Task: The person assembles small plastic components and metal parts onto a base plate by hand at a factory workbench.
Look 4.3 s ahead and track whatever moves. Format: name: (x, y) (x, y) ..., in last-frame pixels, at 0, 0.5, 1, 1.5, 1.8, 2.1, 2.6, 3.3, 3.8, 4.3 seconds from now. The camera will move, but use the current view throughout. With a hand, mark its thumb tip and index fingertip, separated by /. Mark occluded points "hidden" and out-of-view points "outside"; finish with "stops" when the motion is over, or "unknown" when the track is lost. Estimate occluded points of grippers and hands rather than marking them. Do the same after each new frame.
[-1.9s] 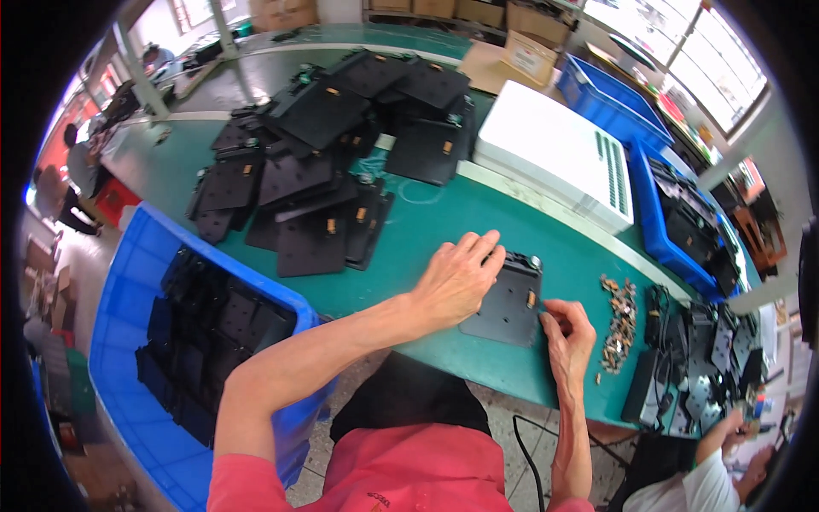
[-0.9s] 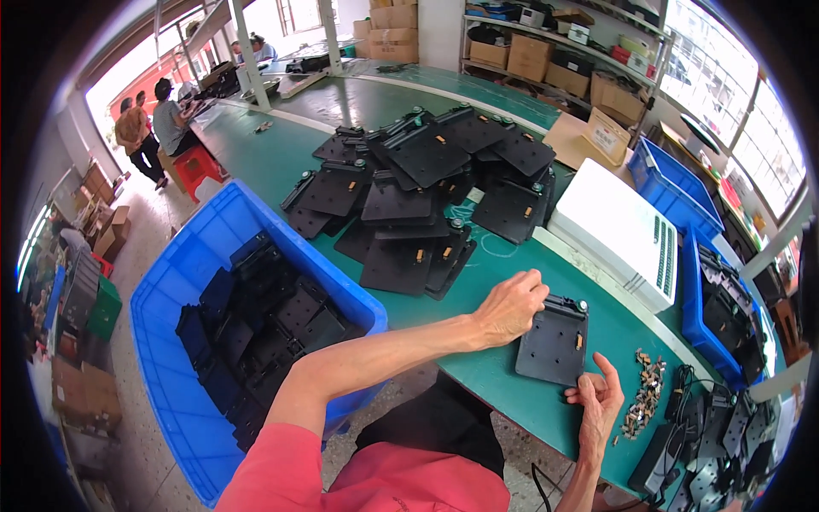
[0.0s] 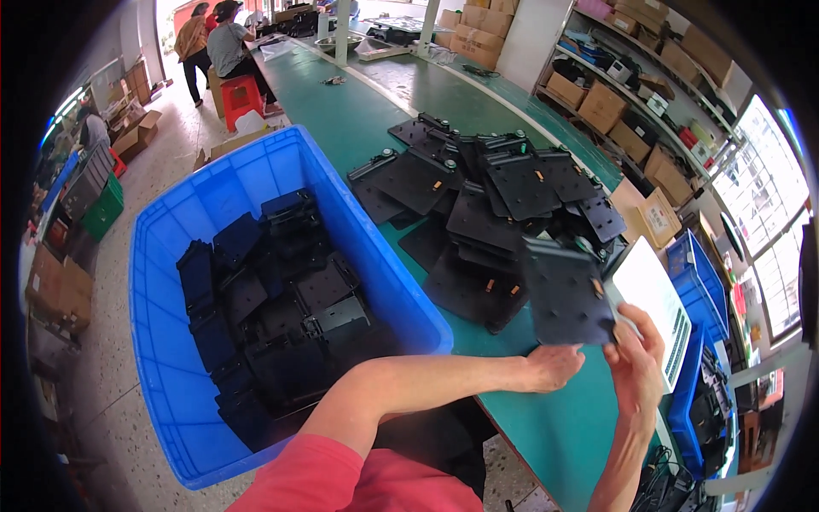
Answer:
black base plate: (567, 292) (425, 152) (418, 166) (429, 161) (429, 161) (429, 161) (429, 161) (429, 161) (429, 161) hidden
black base plate: hidden hidden hidden hidden hidden (277, 319) (277, 319) (281, 277) (553, 354) (563, 399)
left hand: (568, 369)/(574, 364) (576, 398)/(583, 381) (569, 383)/(564, 372) (577, 384)/(570, 377) (579, 380)/(587, 371) (555, 372)/(555, 366) (306, 371)/(305, 327) (259, 265)/(264, 252) (549, 334)/(551, 320) (527, 425)/(574, 400)
right hand: (619, 331)/(621, 307) (457, 171)/(456, 163) (439, 193)/(440, 183) (447, 210)/(452, 195) (555, 270)/(557, 246) (617, 355)/(625, 342) (578, 364)/(581, 354) (574, 365)/(577, 353) (586, 395)/(593, 363) (599, 390)/(595, 375)

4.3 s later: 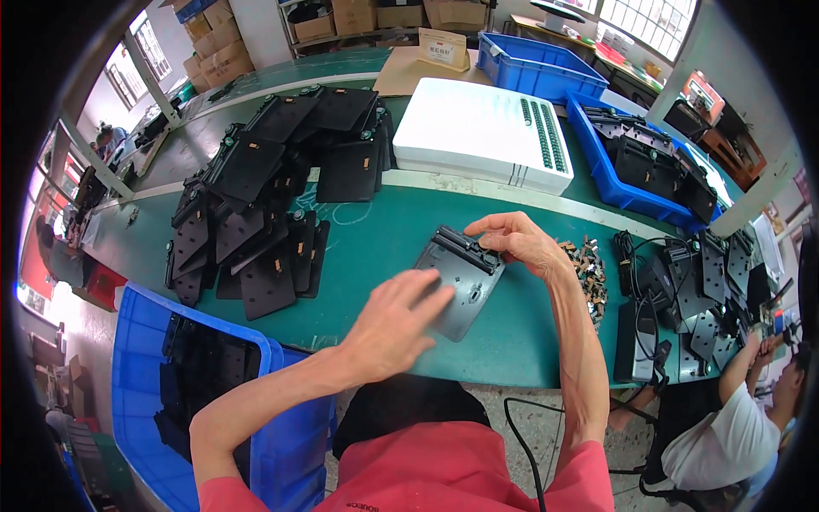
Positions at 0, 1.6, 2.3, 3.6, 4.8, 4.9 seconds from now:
small round green bubble level: hidden hidden (532, 111) (487, 275) (472, 254) (472, 254)
left hand: (425, 340)/(443, 284) (461, 361)/(471, 313) (462, 361)/(473, 314) (461, 343)/(473, 306) (470, 348)/(472, 308) (470, 347)/(472, 308)
right hand: (480, 244)/(467, 234) (535, 128)/(531, 123) (533, 115)/(531, 112) (492, 266)/(496, 273) (473, 257)/(485, 257) (473, 257)/(485, 257)

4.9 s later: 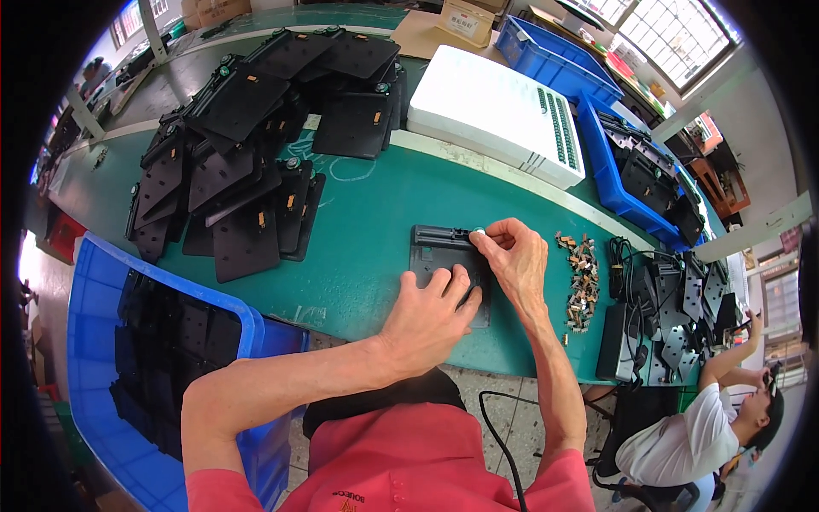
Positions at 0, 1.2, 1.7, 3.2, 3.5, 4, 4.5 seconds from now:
small copper-colored metal clip: hidden hidden hidden hidden (543, 239) (497, 273) (484, 273)
right hand: (477, 237)/(487, 238) (482, 235)/(484, 228) (491, 240)/(489, 227) (553, 239)/(557, 238) (547, 242)/(552, 240) (503, 272)/(498, 266) (491, 280)/(491, 270)

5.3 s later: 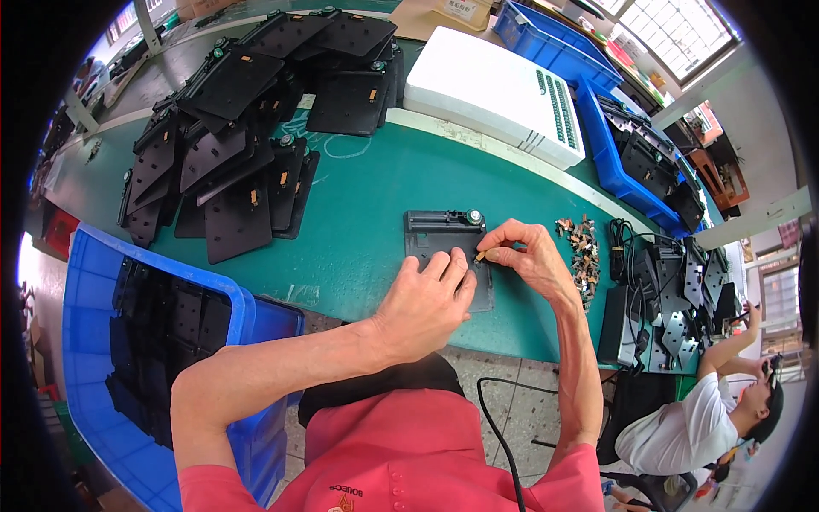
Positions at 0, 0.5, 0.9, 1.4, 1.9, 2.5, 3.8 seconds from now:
right hand: (488, 256)/(483, 249) (484, 255)/(476, 251) (491, 261)/(480, 243) (472, 268)/(468, 251) (492, 266)/(492, 251) (484, 265)/(485, 253) (495, 267)/(496, 253)

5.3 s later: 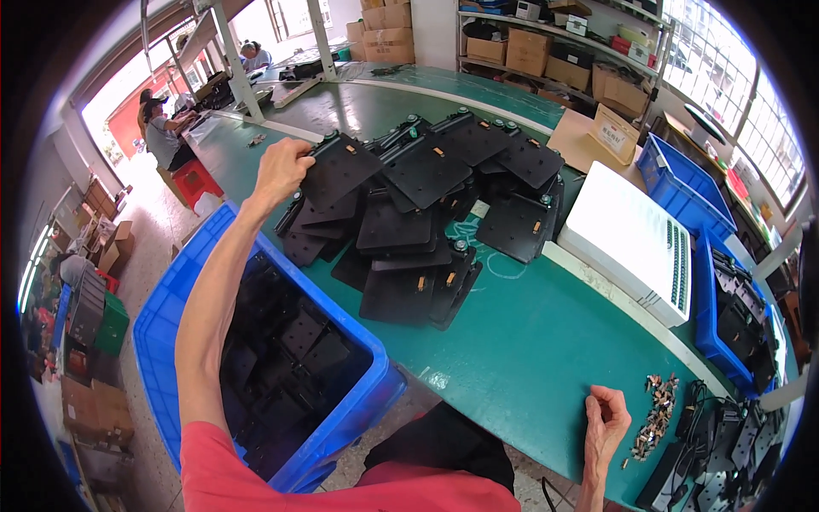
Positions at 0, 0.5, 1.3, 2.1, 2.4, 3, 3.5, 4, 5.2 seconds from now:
black base plate: (339, 168) (422, 121) (439, 126) (432, 122) stops
black base plate: hidden hidden hidden (220, 315) (223, 318) (226, 319) (201, 306) (480, 388) (570, 361)
left hand: (311, 157)/(308, 152) (394, 106)/(386, 105) (403, 111)/(404, 104) (231, 329)/(222, 312) (231, 356)/(215, 340) (229, 354)/(226, 346) (170, 312)/(170, 304) (470, 334)/(482, 330) (532, 375)/(563, 362)
right hand: (592, 399)/(593, 393) (588, 409)/(590, 401) (587, 409)/(588, 399) (596, 400)/(596, 388) (600, 399)/(601, 388) (600, 398)/(599, 389) (596, 397)/(596, 388) (547, 416)/(568, 367) (533, 412)/(543, 404)

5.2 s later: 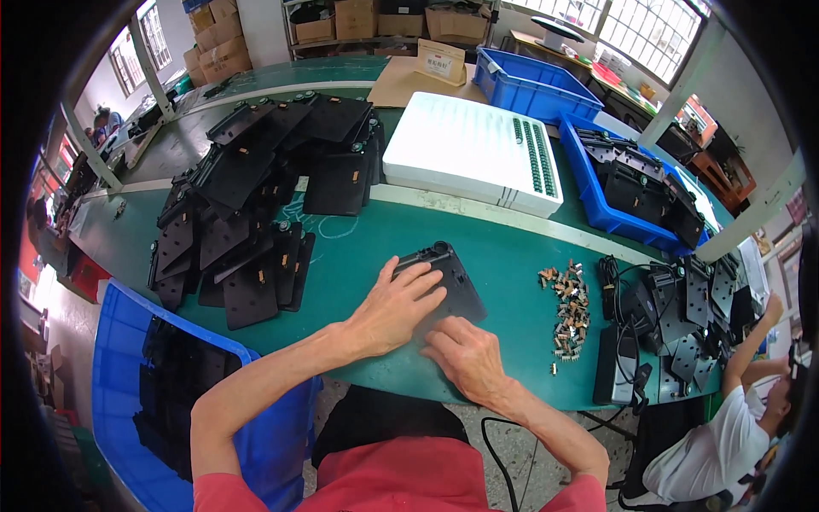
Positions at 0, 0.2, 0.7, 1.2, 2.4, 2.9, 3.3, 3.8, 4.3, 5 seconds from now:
small round green bubble level: hidden hidden hidden hidden (474, 237) (468, 250) (464, 253) stops
left hand: (413, 317)/(438, 292) (420, 322)/(448, 301) (425, 330)/(445, 309) (423, 334)/(446, 312) (420, 323)/(450, 302) stops
right hand: (426, 353)/(431, 342) (436, 330)/(435, 323) (532, 148)/(529, 141) (525, 142)/(522, 140) (473, 248)/(469, 228) (465, 261)/(468, 244) (457, 263)/(468, 250) (458, 265)/(469, 254) unknown

